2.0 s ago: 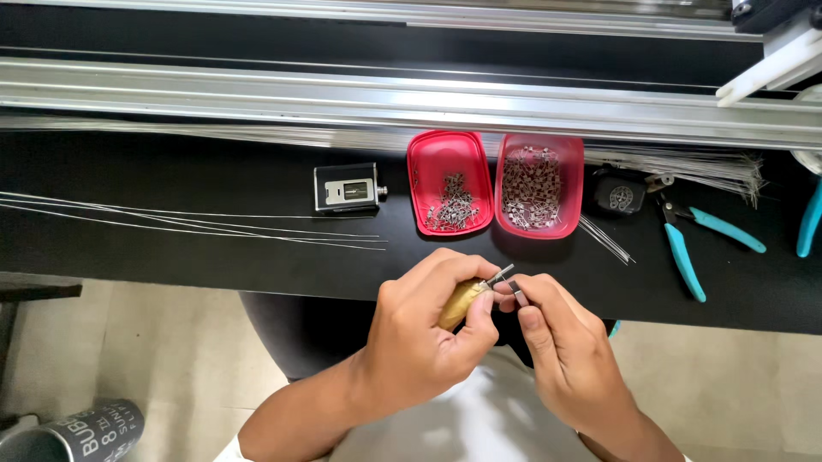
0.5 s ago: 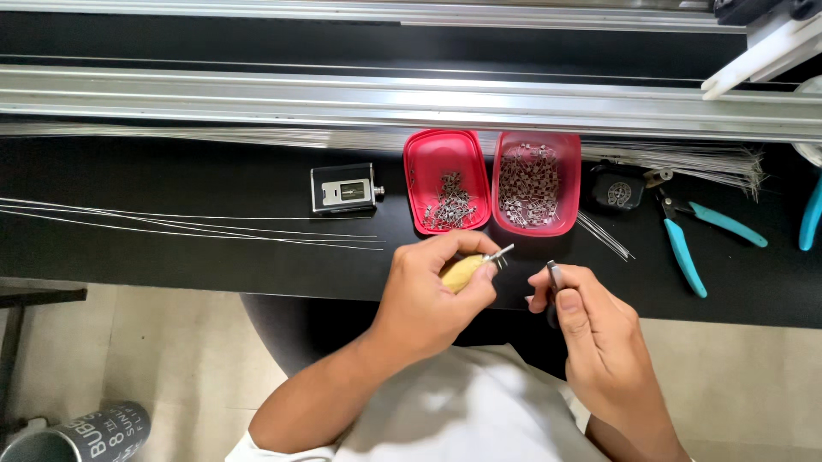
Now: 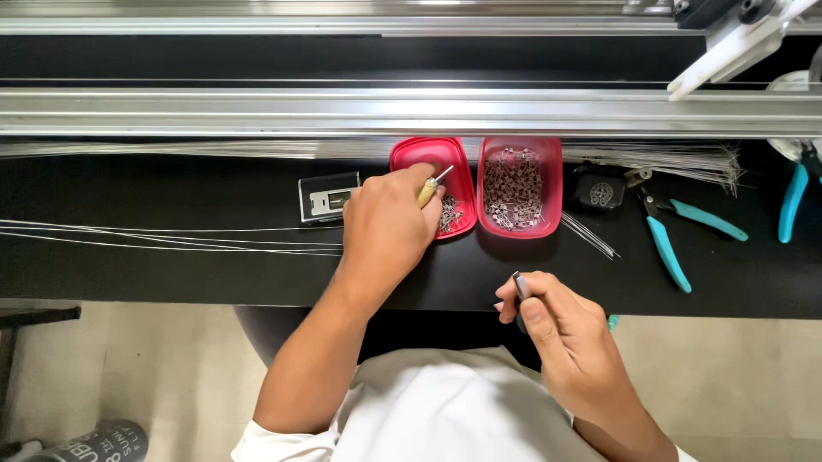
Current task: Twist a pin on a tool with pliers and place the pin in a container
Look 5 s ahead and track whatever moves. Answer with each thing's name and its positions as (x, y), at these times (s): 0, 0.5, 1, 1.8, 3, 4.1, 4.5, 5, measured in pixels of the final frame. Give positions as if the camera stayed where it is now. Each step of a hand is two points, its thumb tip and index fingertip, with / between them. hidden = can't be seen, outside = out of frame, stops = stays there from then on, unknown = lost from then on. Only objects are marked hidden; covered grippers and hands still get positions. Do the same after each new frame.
wooden-handled twisting tool: (429, 189) (436, 182) (428, 179) (439, 308) (436, 328) (438, 322) (441, 324) (444, 306)
dark-handled flat-nose pliers: (521, 293) (521, 291) (524, 297) (554, 289) (491, 301) (484, 311) (486, 313) (493, 297)
small metal pin: hidden hidden hidden (490, 280) (481, 299) (471, 302) (476, 306) (484, 287)
left hand: (435, 193)/(420, 206) (435, 191)/(423, 199) (432, 183)/(418, 194) (480, 299)/(478, 301) (460, 318)/(466, 294) (456, 314)/(465, 299) (464, 321)/(470, 303) (467, 304)/(476, 288)
right hand: (531, 304)/(506, 297) (523, 306)/(501, 303) (519, 312)/(504, 304) (507, 293)/(506, 282) (504, 330)/(488, 302) (492, 326)/(478, 315) (495, 322)/(480, 331) (503, 309)/(479, 309)

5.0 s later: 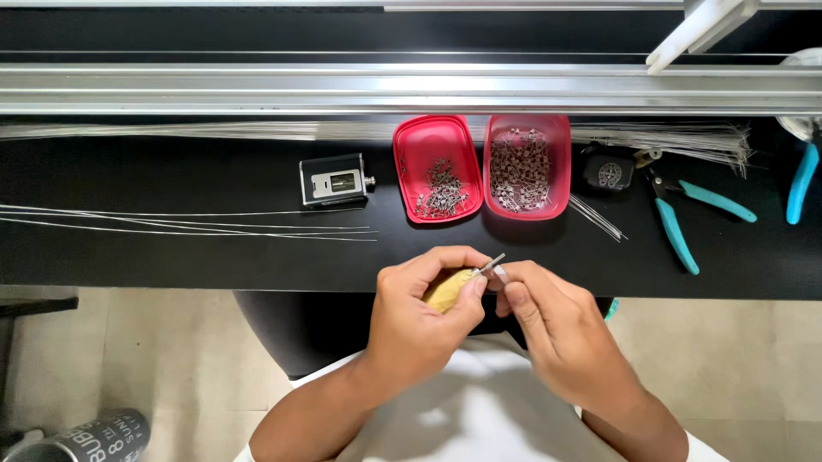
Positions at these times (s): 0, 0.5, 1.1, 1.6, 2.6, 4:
wooden-handled twisting tool: (453, 286) (431, 182) (414, 162) (462, 290) (459, 305) (437, 297)
dark-handled flat-nose pliers: (502, 277) (531, 286) (542, 276) (555, 259) (557, 276) (483, 289)
small metal pin: hidden hidden hidden (502, 261) (503, 282) (474, 278)
left hand: (476, 284)/(486, 267) (432, 194)/(441, 161) (412, 176)/(410, 165) (495, 279)/(493, 266) (484, 302)/(494, 279) (457, 291)/(471, 280)
right hand: (512, 288)/(488, 289) (544, 286)/(514, 291) (540, 284)/(522, 286) (513, 265)/(513, 255) (508, 283)/(511, 259) (493, 299)/(480, 294)

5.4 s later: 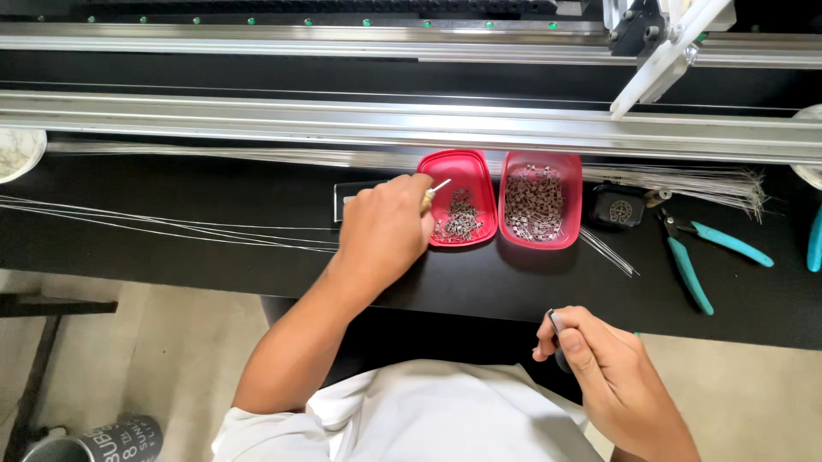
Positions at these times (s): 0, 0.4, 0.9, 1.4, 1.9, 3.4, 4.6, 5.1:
wooden-handled twisting tool: (428, 196) (458, 195) (451, 190) (460, 182) (428, 196) (421, 240) (464, 305) (461, 298)
dark-handled flat-nose pliers: (557, 332) (546, 324) (524, 318) (542, 303) (528, 267) (524, 237) (567, 288) (534, 295)
small metal pin: hidden hidden hidden hidden hidden (474, 237) (518, 292) (496, 276)
left hand: (424, 212)/(423, 199) (450, 212)/(439, 206) (447, 202)/(434, 199) (457, 195)/(457, 190) (439, 205)/(443, 204) (449, 244)/(456, 240) (493, 308)/(514, 288) (477, 289)/(488, 265)
right hand: (569, 331)/(544, 347) (557, 334)/(536, 335) (530, 327)/(516, 331) (543, 312)/(532, 318) (502, 278)/(511, 289) (484, 240)/(480, 233) (530, 291)/(525, 286) (525, 313)/(514, 277)

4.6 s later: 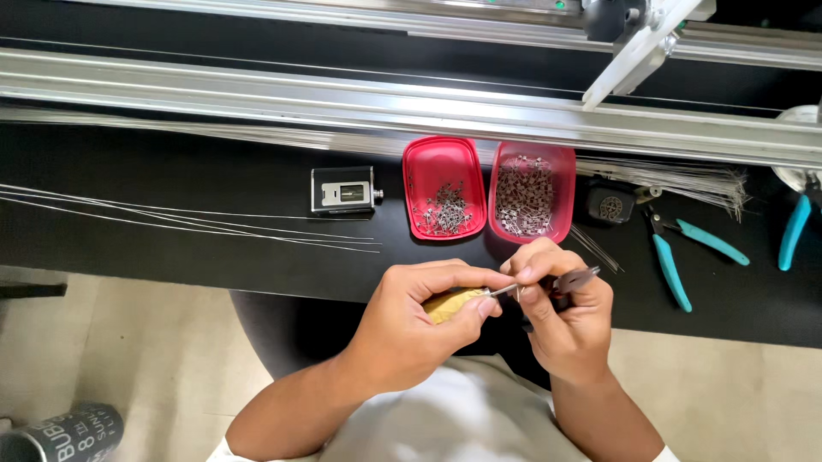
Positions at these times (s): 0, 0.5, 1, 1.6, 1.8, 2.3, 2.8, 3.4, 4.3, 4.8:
wooden-handled twisting tool: (459, 302) (457, 295) (463, 297) (467, 302) (460, 305) (464, 306) (460, 291) (436, 183) (417, 170) (432, 171)
dark-handled flat-nose pliers: (565, 285) (531, 291) (498, 290) (499, 301) (497, 300) (502, 298) (512, 290) (539, 302) (523, 295) (520, 301)
small metal pin: (515, 289) (495, 272) (490, 280) (491, 288) (490, 288) (496, 289) (502, 279) hidden hidden hidden
left hand: (489, 305)/(511, 285) (473, 286)/(486, 262) (470, 292)/(480, 277) (481, 300)/(485, 280) (476, 299)/(491, 286) (486, 302)/(496, 285) (483, 291)/(495, 282) (439, 193)/(430, 193) (429, 171)/(416, 185) (420, 186)/(413, 184)
right hand: (527, 287)/(522, 282) (521, 310)/(509, 271) (505, 305)/(490, 287) (510, 315)/(488, 298) (507, 314)/(496, 302) (512, 309)/(499, 324) (525, 302)/(497, 297) (551, 305)/(523, 316) (531, 308)/(508, 312) (530, 313)/(507, 316)

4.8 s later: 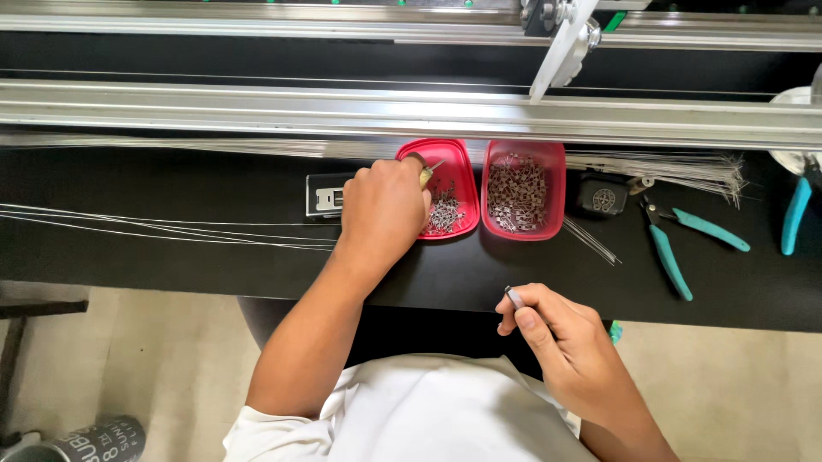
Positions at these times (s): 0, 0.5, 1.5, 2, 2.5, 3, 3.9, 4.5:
wooden-handled twisting tool: (425, 176) (417, 223) (442, 301) (458, 302) (454, 300) (450, 300) (459, 305) (453, 296)
dark-handled flat-nose pliers: (515, 300) (520, 279) (537, 283) (552, 278) (496, 288) (496, 295) (500, 297) (501, 290)
small metal pin: hidden (460, 219) (489, 282) (498, 284) (486, 279) (484, 282) (490, 291) (493, 281)
left hand: (415, 191)/(408, 189) (454, 219)/(457, 213) (469, 302)/(480, 288) (482, 301)/(492, 279) (469, 291)/(477, 272) (463, 293)/(469, 277) (479, 304)/(487, 284) (475, 298)/(487, 285)
right hand: (524, 312)/(503, 316) (479, 268)/(485, 266) (496, 285)/(491, 279) (503, 287)/(510, 270) (507, 305)/(489, 283) (504, 314)/(486, 293) (508, 309)/(498, 318) (511, 305)/(491, 296)

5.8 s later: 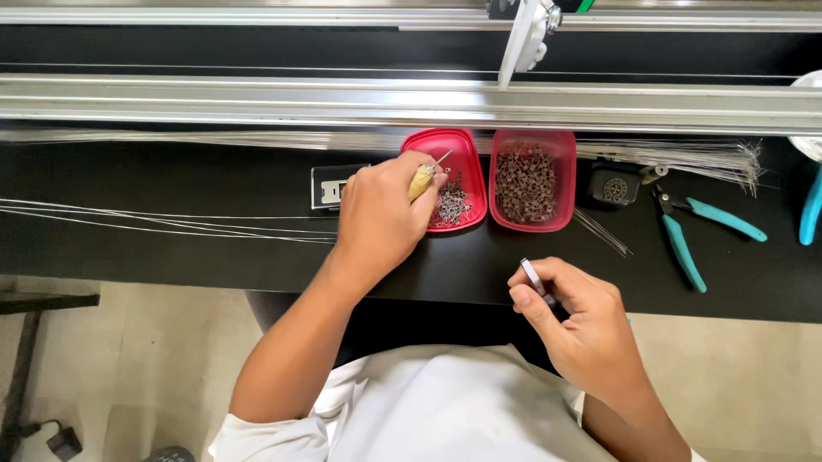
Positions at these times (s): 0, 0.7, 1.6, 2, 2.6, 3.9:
wooden-handled twisting tool: (423, 180) (452, 295) (457, 302) (450, 291) (460, 292) (457, 296)
dark-handled flat-nose pliers: (536, 281) (559, 271) (551, 271) (509, 280) stops
small metal pin: hidden (508, 266) (499, 279) (491, 268) (492, 273) (499, 275)
left hand: (438, 182)/(432, 176) (481, 294)/(484, 271) (481, 299)/(492, 274) (469, 285)/(480, 265) (470, 285)/(480, 270) (483, 291)/(494, 278)
right hand: (519, 289)/(515, 292) (516, 270)/(517, 267) (508, 280)/(511, 270) (517, 297)/(497, 267) (509, 299)/(490, 289) (517, 295)/(497, 305)

